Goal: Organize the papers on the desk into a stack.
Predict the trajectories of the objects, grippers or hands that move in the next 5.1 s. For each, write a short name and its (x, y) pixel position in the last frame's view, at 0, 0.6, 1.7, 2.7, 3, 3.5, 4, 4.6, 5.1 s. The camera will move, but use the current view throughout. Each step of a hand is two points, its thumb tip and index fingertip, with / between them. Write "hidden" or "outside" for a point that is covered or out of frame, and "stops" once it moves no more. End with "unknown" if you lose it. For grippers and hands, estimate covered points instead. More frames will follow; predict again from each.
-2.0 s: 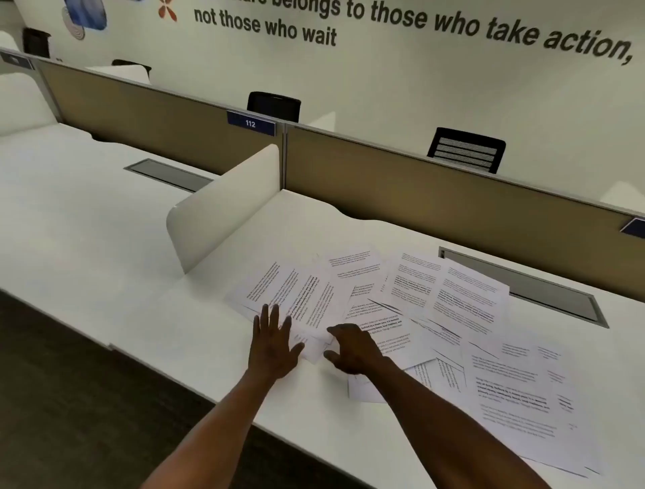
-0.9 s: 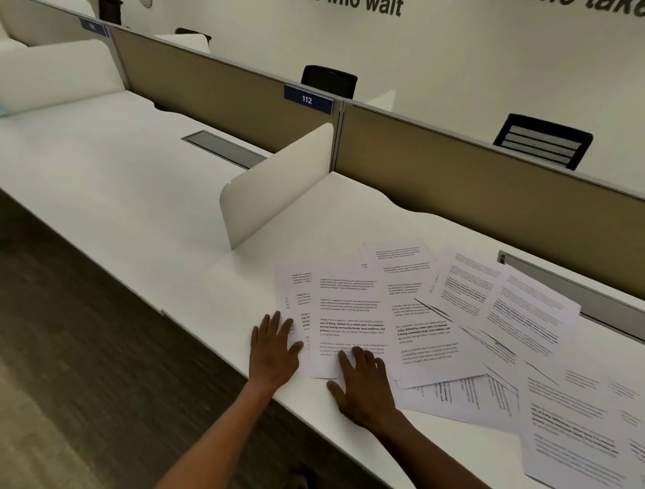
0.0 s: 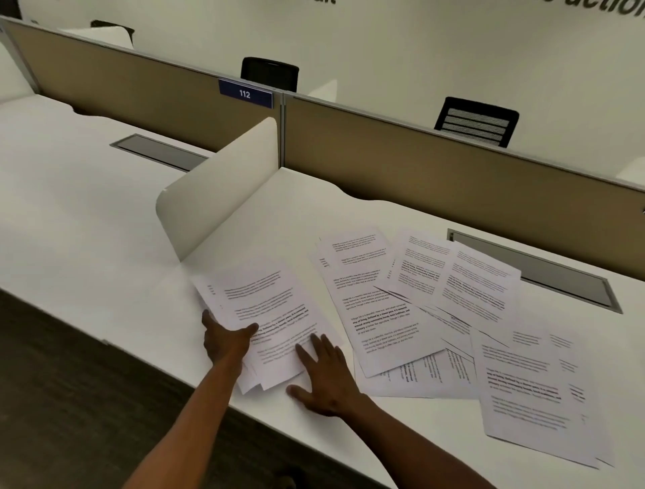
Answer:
stack of printed papers: (262, 319) (266, 322) (269, 324) (264, 325) (270, 325) (275, 324) (275, 321) (269, 322) (267, 305)
printed paper sheet: (388, 325) (383, 323) (271, 324) (262, 324) hidden hidden hidden hidden hidden
printed paper sheet: (358, 250) (358, 250) (358, 250) (318, 279) (276, 303) (278, 307) (286, 301) hidden hidden
printed paper sheet: hidden hidden hidden (356, 272) (356, 272) (358, 273) (340, 278) (271, 316) (266, 304)
left hand: (257, 328)/(212, 311) (252, 325)/(214, 298) (243, 336)/(234, 311) (249, 313)/(240, 311) (256, 313)/(245, 314) (242, 334)/(227, 309) (251, 311)/(249, 314) (246, 326)/(231, 306) (246, 304)/(223, 278)
right hand: (289, 386)/(300, 340) (348, 342)/(359, 319) (334, 315)/(346, 297) (309, 331)/(304, 308) (264, 366)/(265, 342) (356, 321)/(369, 298) (321, 321)/(318, 303) (300, 328)/(306, 308) (407, 309)/(430, 298)

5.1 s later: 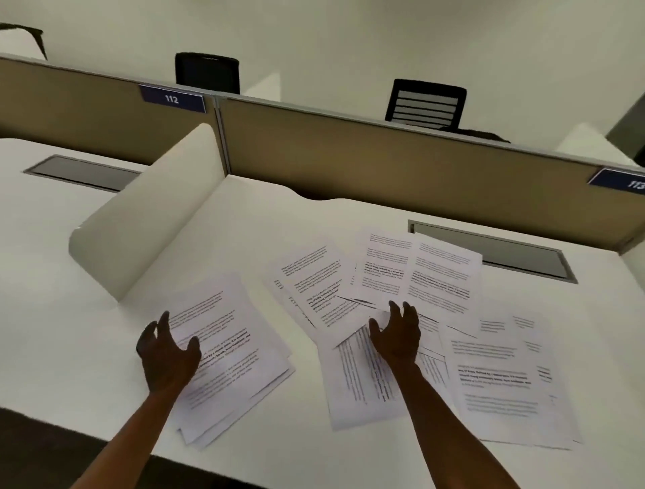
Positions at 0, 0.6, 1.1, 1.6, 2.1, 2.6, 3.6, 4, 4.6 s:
bunch of printed sheets: (413, 277) (410, 280) (416, 280) (390, 272) (386, 294) (399, 328) (367, 323) hidden hidden
printed paper sheet: (496, 381) (496, 381) (496, 381) (496, 381) (496, 381) (496, 381) (419, 328) (385, 328) (382, 340)
printed paper sheet: (544, 371) (544, 371) (544, 371) (544, 371) (544, 371) (544, 371) (544, 371) (544, 371) (527, 366)
left hand: (196, 343)/(165, 319) (328, 313)/(311, 288) (381, 292)/(357, 273) (378, 286)/(343, 266) (360, 307)/(362, 294) (376, 337)/(373, 327) (373, 336)/(355, 310) (366, 343)/(358, 325) (355, 357)/(357, 336)
right hand: (372, 320)/(395, 303) (401, 326)/(422, 307) (401, 318)/(416, 301) (372, 311)/(380, 293) (441, 322)/(454, 313) (443, 359)/(443, 346) (403, 340)/(404, 331) (377, 348)/(369, 345) (475, 380)/(492, 365)

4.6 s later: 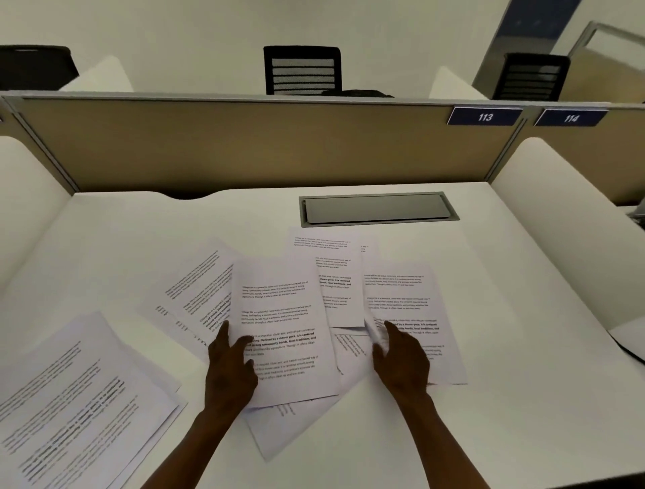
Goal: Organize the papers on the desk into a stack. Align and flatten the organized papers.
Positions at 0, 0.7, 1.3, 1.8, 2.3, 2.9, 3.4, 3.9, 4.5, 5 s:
printed paper sheet: (284, 333) (249, 334) hidden hidden hidden hidden hidden hidden hidden hidden
printed paper sheet: (411, 318) (297, 321) (243, 343) (225, 334) (229, 334) (187, 322) (187, 322) (187, 322) hidden hidden
bunch of printed sheets: (338, 272) (338, 272) (338, 272) (329, 275) (331, 275) (324, 274) (240, 318) (222, 342) (192, 336) (200, 340)
bunch of printed sheets: (307, 408) (307, 408) (307, 408) (307, 408) (307, 408) (307, 408) (307, 408) (307, 408) (297, 369) (307, 368)
left hand: (250, 365)/(250, 341) (248, 335)/(247, 340) (206, 344)/(194, 334) (203, 342)/(175, 329) (216, 346)/(190, 328) (228, 342)/(202, 323) (254, 293)/(277, 295) (245, 348)/(249, 325) (196, 367)/(171, 344) (200, 367)/(165, 326)
right hand: (375, 344)/(389, 323) (274, 349)/(281, 339) (298, 333)/(312, 314) (325, 325)/(343, 297) (343, 317)/(353, 291) (353, 312)/(354, 301) (315, 361)/(313, 345) (277, 411)/(288, 388) (325, 345)/(356, 309) (347, 341)/(384, 297)

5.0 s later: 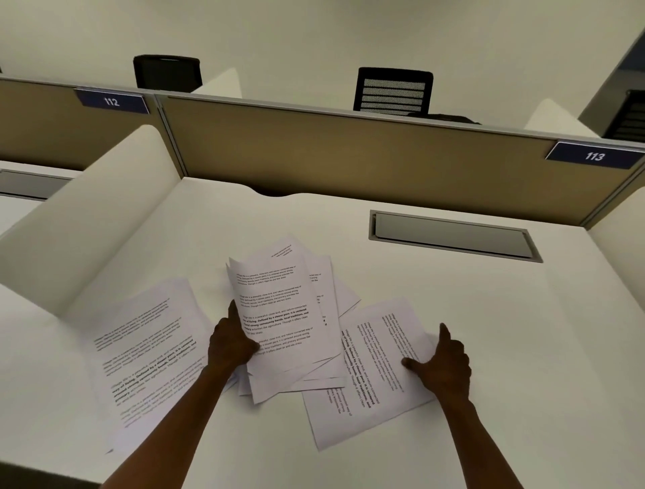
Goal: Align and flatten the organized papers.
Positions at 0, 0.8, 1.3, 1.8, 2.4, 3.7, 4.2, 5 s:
bunch of printed sheets: (371, 368) (363, 379) (359, 377) (350, 380) (362, 376) (284, 315) (277, 315) (256, 306)
left hand: (260, 346)/(238, 303) (263, 346)/(230, 298) (264, 348)/(230, 299) (265, 348)/(231, 300) (265, 348)/(221, 300) (266, 298)/(267, 292) (255, 323)/(245, 315) (254, 316)/(217, 316)
right hand: (400, 359)/(445, 325) (413, 350)/(424, 348) (399, 355)/(403, 356) (389, 351)/(406, 341) (410, 345)/(413, 340) (352, 285)/(345, 275) (323, 300)/(328, 278) (303, 331)/(321, 305)

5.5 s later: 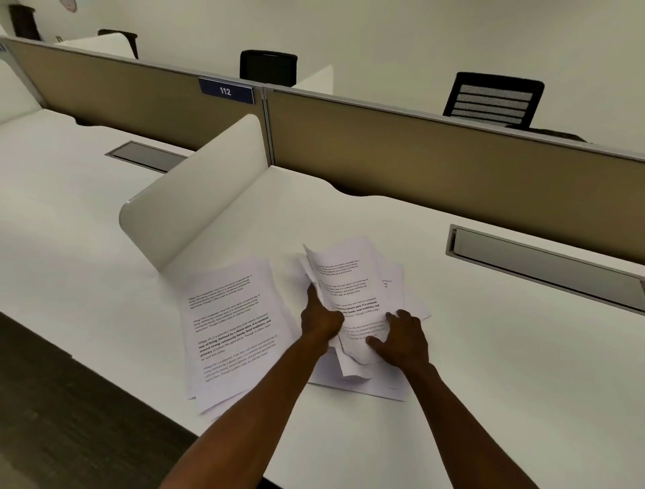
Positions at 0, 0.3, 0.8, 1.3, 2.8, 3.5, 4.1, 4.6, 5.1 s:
bunch of printed sheets: (353, 302) (376, 285) (297, 306) (241, 316) hidden hidden hidden hidden hidden
bunch of printed sheets: hidden (314, 310) (314, 310) (314, 310) (371, 303) (369, 268) (364, 272) (372, 277) (359, 277)
left hand: (347, 311)/(317, 281) (363, 303)/(335, 263) (261, 327)/(238, 291) (216, 330)/(190, 293) (354, 300)/(345, 291) (356, 307)/(342, 288) (353, 294)/(341, 290) (357, 277)/(345, 289) (341, 297)/(337, 285)
right hand: (367, 336)/(388, 313) (418, 294)/(416, 291) (327, 297)/(330, 278) (271, 309)/(281, 288) (387, 349)/(412, 331) (410, 291)/(413, 282) (395, 297)/(406, 287) (397, 311)/(405, 295) (398, 300)/(401, 302)

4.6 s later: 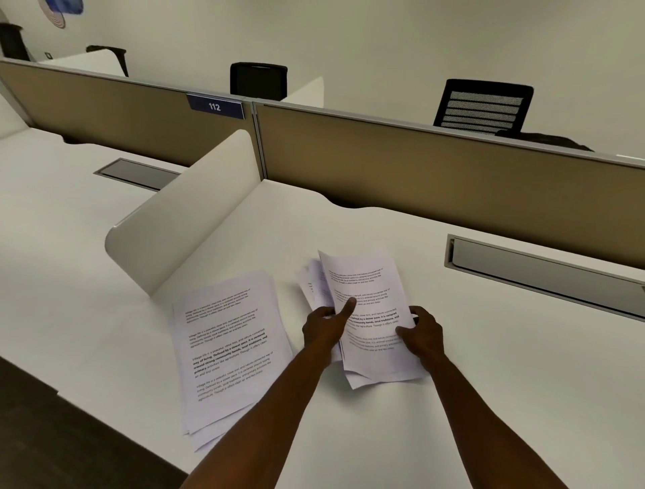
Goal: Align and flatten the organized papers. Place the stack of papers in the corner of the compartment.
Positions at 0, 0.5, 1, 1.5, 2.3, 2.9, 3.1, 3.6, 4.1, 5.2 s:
stack of printed papers: (232, 353) (232, 353) (232, 353) (239, 354) (248, 360) (276, 358) (286, 359) (330, 270) (346, 297) (348, 323)
bunch of printed sheets: (371, 318) (357, 325) (212, 376) (171, 374) hidden hidden hidden hidden hidden hidden
left hand: (355, 299)/(343, 310) (340, 321)/(334, 307) (254, 333)/(250, 310) (218, 359)/(198, 358) (214, 341)/(203, 347) (250, 365)/(243, 345) (258, 361)/(255, 337) (297, 306)/(285, 278) (308, 309)/(301, 288) (327, 333)/(318, 315)
right hand: (397, 330)/(405, 312) (399, 320)/(402, 321) (337, 320)/(338, 299) (280, 335)/(282, 317) (273, 331)/(291, 328) (299, 337)/(309, 325) (316, 340)/(327, 326) (372, 298)/(377, 279) (386, 308)/(389, 295) (376, 340)/(386, 322)

